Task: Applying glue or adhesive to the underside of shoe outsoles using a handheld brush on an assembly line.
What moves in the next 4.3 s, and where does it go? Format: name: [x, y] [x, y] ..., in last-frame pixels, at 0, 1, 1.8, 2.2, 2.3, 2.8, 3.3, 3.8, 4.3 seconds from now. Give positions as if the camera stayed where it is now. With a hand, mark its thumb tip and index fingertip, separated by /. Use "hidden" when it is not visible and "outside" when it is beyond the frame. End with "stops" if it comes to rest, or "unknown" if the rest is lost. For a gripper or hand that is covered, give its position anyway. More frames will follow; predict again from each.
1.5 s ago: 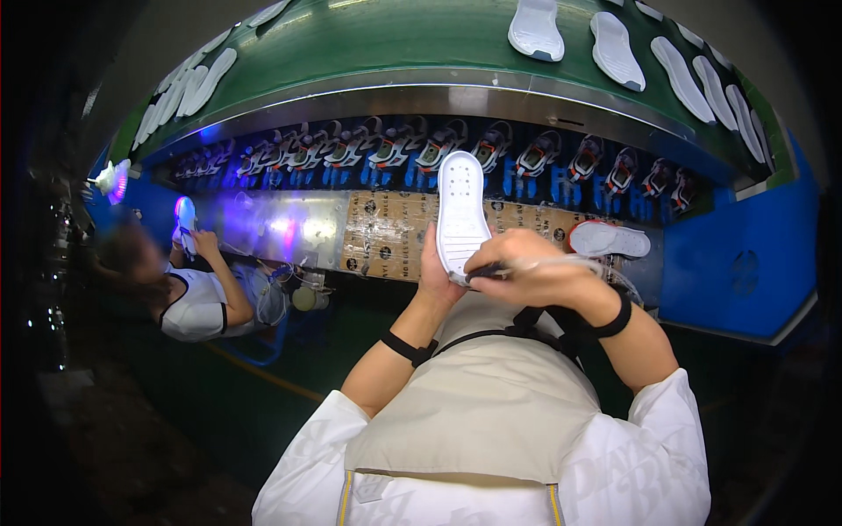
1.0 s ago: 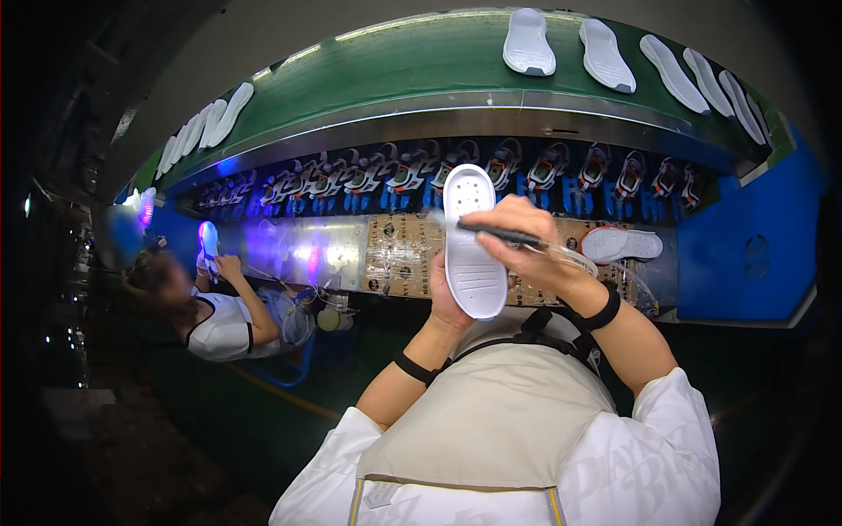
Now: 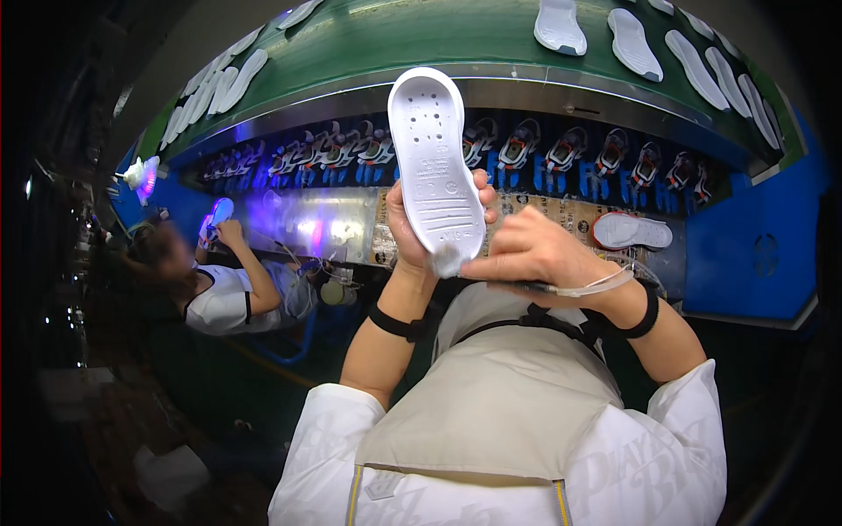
glue brush with black handle and tube: [507, 281] [547, 247] [567, 234] [562, 226] [559, 222] [569, 187] [491, 202] [456, 210] [415, 209]
white shoe outsole: [435, 168] [510, 160] hidden hidden hidden hidden [489, 23] stops
white shoe outsole: [243, 80] [243, 80] hidden hidden hidden [353, 147] [448, 243] [437, 229] [357, 163]
left hand: [394, 178]/[456, 150] [472, 143]/[519, 160] [290, 69]/[304, 68] [243, 123]/[241, 129] [244, 124]/[241, 130] [328, 132]/[305, 118] [401, 213]/[461, 199] [392, 201]/[438, 181] [343, 150]/[406, 145]
right hand: [500, 296]/[475, 282] [533, 275]/[515, 250] [558, 245]/[552, 224] [555, 233]/[553, 215] [552, 230]/[551, 212] [563, 190]/[555, 180] [487, 208]/[478, 196] [451, 231]/[437, 212] [402, 231]/[386, 207]

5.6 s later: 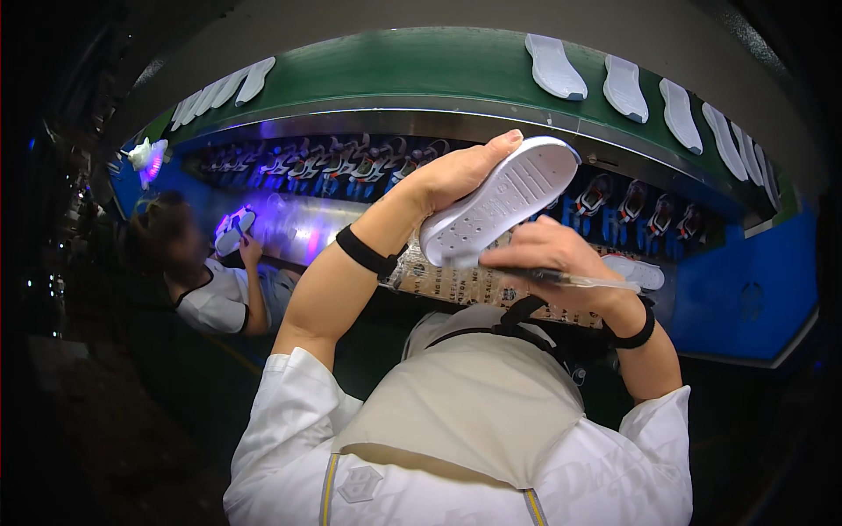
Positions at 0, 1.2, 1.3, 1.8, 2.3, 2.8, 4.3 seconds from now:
glue brush with black handle and tube: [524, 272] [505, 249] [504, 247] [487, 285] [479, 237] [471, 274] [529, 245]
white shoe outsole: [500, 200] [439, 272] [452, 270] [464, 224] [463, 226] [440, 204] [465, 88]
left hand: [515, 125]/[532, 168] [415, 252]/[450, 258] [431, 256]/[463, 258] [442, 223]/[479, 215] [434, 222]/[474, 211] [412, 207]/[459, 191] [427, 46]/[459, 43]
right hand: [506, 281]/[486, 258] [498, 250]/[494, 246] [495, 247]/[492, 244] [479, 287]/[471, 273] [470, 234]/[460, 212] [462, 276]/[444, 257] [510, 259]/[509, 229]

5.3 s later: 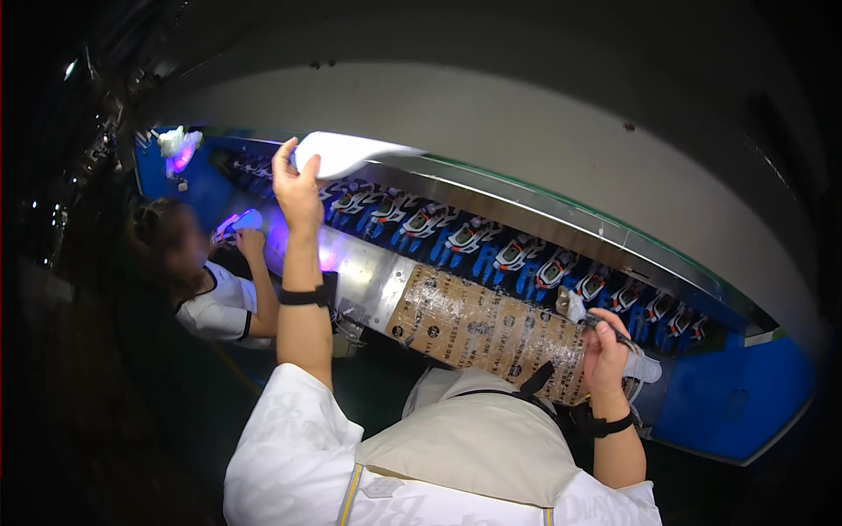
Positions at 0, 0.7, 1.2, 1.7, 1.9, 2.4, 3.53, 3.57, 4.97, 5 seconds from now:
glue brush with black handle and tube: [600, 325] [546, 313] [512, 372] [516, 388] [517, 368] [540, 372] [527, 340] [525, 345] [521, 292] [513, 295]
white shoe outsole: [349, 154] [498, 353] [493, 344] [481, 327] [479, 321] [507, 296] [475, 297] [471, 298] [486, 316] [486, 314]
left hand: [313, 159]/[304, 143] [454, 296]/[512, 295] [435, 285]/[491, 274] [413, 256]/[490, 257] [404, 242]/[488, 247] [461, 207]/[538, 240] [499, 249]/[507, 271] [492, 248]/[502, 269] [453, 300]/[493, 294] [452, 299]/[491, 293]
right hand: [599, 323]/[593, 309] [531, 319]/[527, 303] [499, 377]/[487, 366] [496, 393]/[484, 380] [501, 395]/[486, 380] [514, 379]/[497, 361] [514, 350]/[498, 333] [511, 354]/[495, 338] [501, 298]/[500, 279] [497, 298]/[496, 280]

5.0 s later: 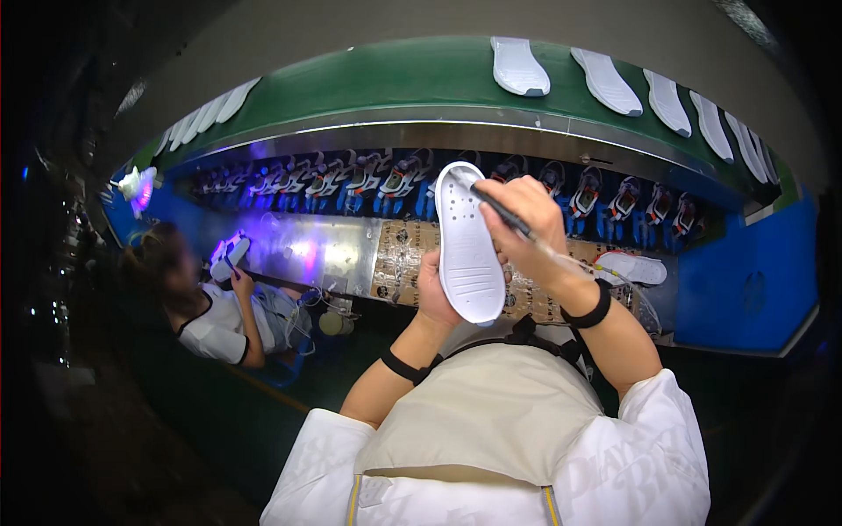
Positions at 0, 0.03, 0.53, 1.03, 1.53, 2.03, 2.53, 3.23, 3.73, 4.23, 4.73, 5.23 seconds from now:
glue brush with black handle and tube: [500, 210] [492, 215] [479, 260] [478, 314] [491, 306] [488, 290] [490, 278] [513, 251] [513, 237] [536, 210] [463, 213] [447, 269]
white shoe outsole: [468, 245] [468, 243] [450, 228] [420, 203] [429, 177] [472, 200] [447, 192] hidden hidden [452, 62] stops
white shoe outsole: [237, 100] [237, 100] [237, 100] [237, 100] [237, 100] [237, 100] [237, 100] hidden hidden [371, 245] [408, 264] [407, 245]
left hand: [437, 243]/[476, 225] [435, 242]/[474, 225] [426, 235]/[459, 213] [389, 207]/[440, 180] [381, 183]/[448, 163] [431, 177]/[475, 190] [413, 172]/[460, 181] [265, 123]/[253, 127] [239, 151]/[232, 153] [368, 214]/[369, 197] [386, 233]/[441, 219] [373, 218]/[416, 194]
right hand: [481, 223]/[473, 202] [477, 224]/[468, 203] [469, 261]/[453, 240] [470, 318]/[446, 305] [479, 323]/[449, 310] [478, 303]/[446, 290] [479, 291]/[452, 273] [504, 264]/[497, 244] [508, 243]/[508, 230] [533, 210]/[527, 202] [454, 220]/[448, 206] [437, 275]/[420, 260]

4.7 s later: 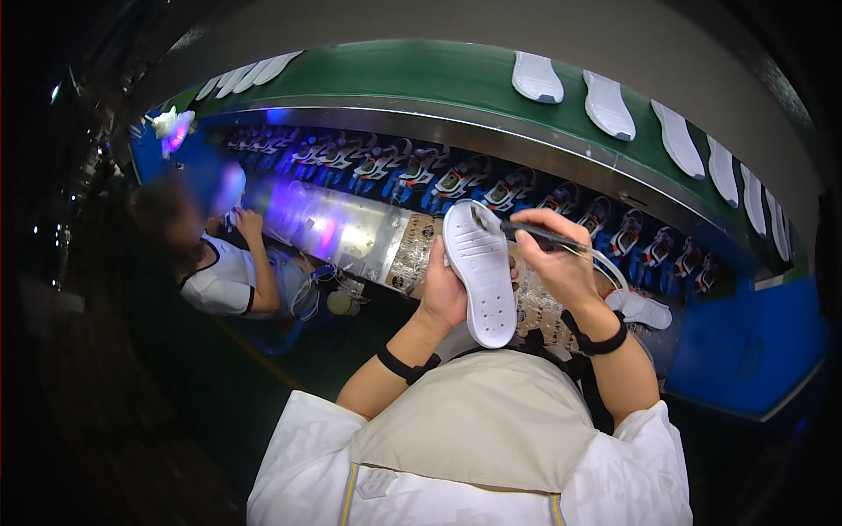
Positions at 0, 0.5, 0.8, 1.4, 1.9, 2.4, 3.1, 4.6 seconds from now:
glue brush with black handle and tube: [529, 231] [507, 284] [500, 303] [536, 283] [547, 275] [551, 262] [525, 260] [487, 232]
white shoe outsole: [480, 274] [483, 254] [459, 223] [468, 182] [520, 200] [500, 208] [455, 271] [461, 206]
left hand: [439, 233]/[497, 231] [431, 215]/[482, 202] [411, 190]/[475, 185] [410, 125]/[500, 141] [536, 135]/[552, 167] [528, 161]/[528, 188] [422, 261]/[459, 272] [426, 214]/[469, 198]
right hand: [520, 237]/[516, 222] [495, 288]/[483, 270] [490, 302]/[480, 285] [511, 296]/[492, 268] [528, 283]/[508, 259] [536, 277]/[516, 256] [514, 261]/[511, 257] [471, 258]/[461, 236]

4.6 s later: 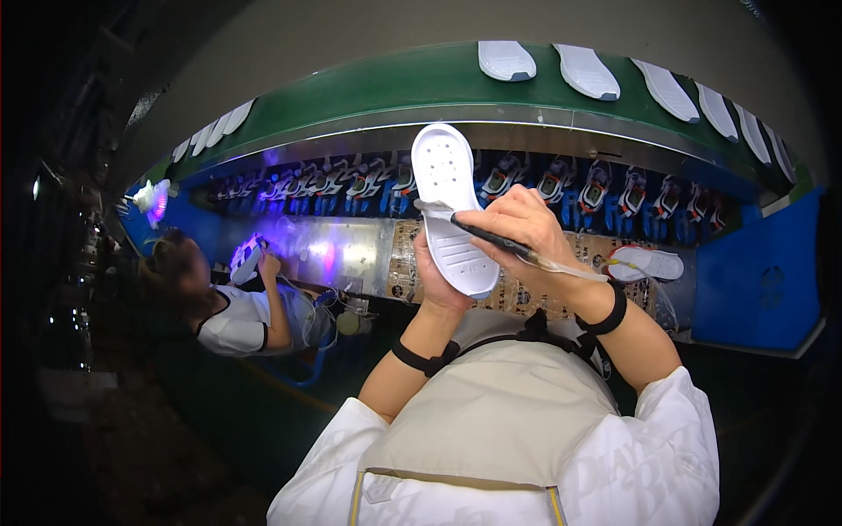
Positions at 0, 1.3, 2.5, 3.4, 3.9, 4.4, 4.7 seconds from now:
glue brush with black handle and tube: [484, 234] [502, 281] [529, 232] [541, 202] [484, 227] [465, 217] [460, 237]
white shoe outsole: [453, 210] [463, 181] hidden hidden [435, 68] stops
white shoe outsole: [238, 116] [238, 116] hidden [325, 156] [430, 262] [439, 253] [425, 237]
left hand: [420, 225]/[460, 199] [406, 176]/[459, 178] [265, 117]/[277, 116] [267, 169]/[276, 159] [393, 240]/[450, 223] [403, 222]/[452, 203] [379, 213]/[423, 186]
right hand: [475, 264]/[458, 245] [489, 292]/[460, 275] [518, 242]/[516, 221] [536, 208]/[534, 196] [485, 232]/[477, 221] [453, 240]/[440, 222] [451, 257]/[434, 236]

